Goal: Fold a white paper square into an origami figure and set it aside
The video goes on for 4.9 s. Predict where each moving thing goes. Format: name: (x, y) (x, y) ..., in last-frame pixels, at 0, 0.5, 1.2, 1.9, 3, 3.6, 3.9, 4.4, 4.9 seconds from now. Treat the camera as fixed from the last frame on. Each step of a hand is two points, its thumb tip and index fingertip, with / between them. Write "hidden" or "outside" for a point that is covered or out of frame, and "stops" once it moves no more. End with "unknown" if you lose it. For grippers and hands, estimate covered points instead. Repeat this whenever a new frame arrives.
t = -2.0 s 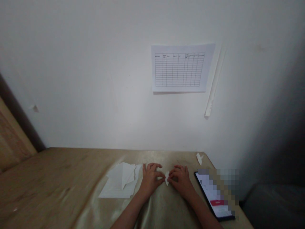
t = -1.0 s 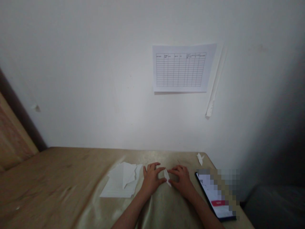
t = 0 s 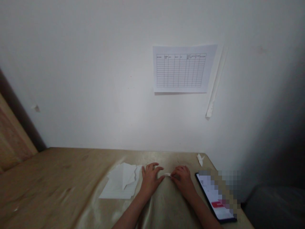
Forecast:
small folded white paper figure: (168, 175) (167, 176) (169, 181) stops
left hand: (162, 178)/(163, 169) (163, 178)/(163, 175) (168, 183)/(167, 176) (167, 181)/(167, 175) (167, 181)/(167, 181) (167, 182)/(168, 182) (167, 182)/(169, 182) stops
right hand: (173, 177)/(171, 177) (172, 178)/(169, 179) (172, 180)/(169, 177) (171, 180)/(169, 175) (172, 181)/(169, 180) stops

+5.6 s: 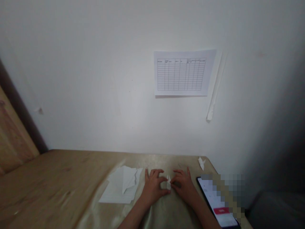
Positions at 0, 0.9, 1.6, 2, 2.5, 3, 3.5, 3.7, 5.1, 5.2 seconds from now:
left hand: (170, 195)/(169, 182) (170, 190)/(170, 184) (169, 186)/(170, 185) (168, 187)/(169, 187) (169, 188)/(170, 187) (168, 186)/(170, 185) (169, 187)/(170, 187) stops

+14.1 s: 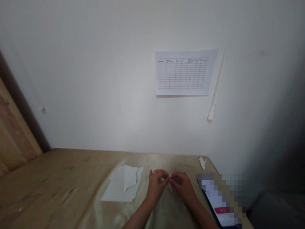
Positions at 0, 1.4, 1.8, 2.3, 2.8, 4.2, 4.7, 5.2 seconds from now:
small folded white paper figure: (170, 183) (171, 181) (171, 182) (172, 183) (172, 186) (171, 190) (171, 185) (171, 184)
left hand: (168, 178)/(169, 178) (170, 180)/(171, 180) (169, 180)/(170, 180) (171, 181)/(171, 180) (172, 182)/(172, 181) (172, 183)/(171, 182) (171, 182)/(170, 180) (171, 180)/(170, 179)

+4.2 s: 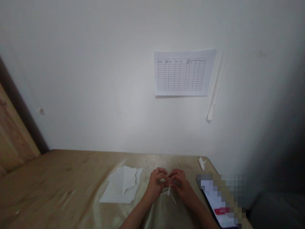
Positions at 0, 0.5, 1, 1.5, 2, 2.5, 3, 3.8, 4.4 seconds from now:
small folded white paper figure: (170, 191) (171, 186) (171, 185) (171, 185) (171, 186) (173, 186) (170, 185) (171, 186) (167, 183)
left hand: (171, 184)/(170, 183) (171, 183)/(170, 181) (170, 181)/(169, 180) (170, 180)/(169, 179) (170, 179)/(169, 179) (170, 180)/(170, 179) (168, 177)/(167, 178) (169, 180)/(168, 179) (165, 175)/(165, 175)
right hand: (171, 184)/(170, 185) (173, 179)/(172, 179) (171, 178)/(171, 178) (170, 180)/(170, 179) (170, 180)/(170, 180) (172, 179)/(172, 181) (171, 178)/(170, 178) (172, 179)/(172, 180) (171, 181)/(172, 182)

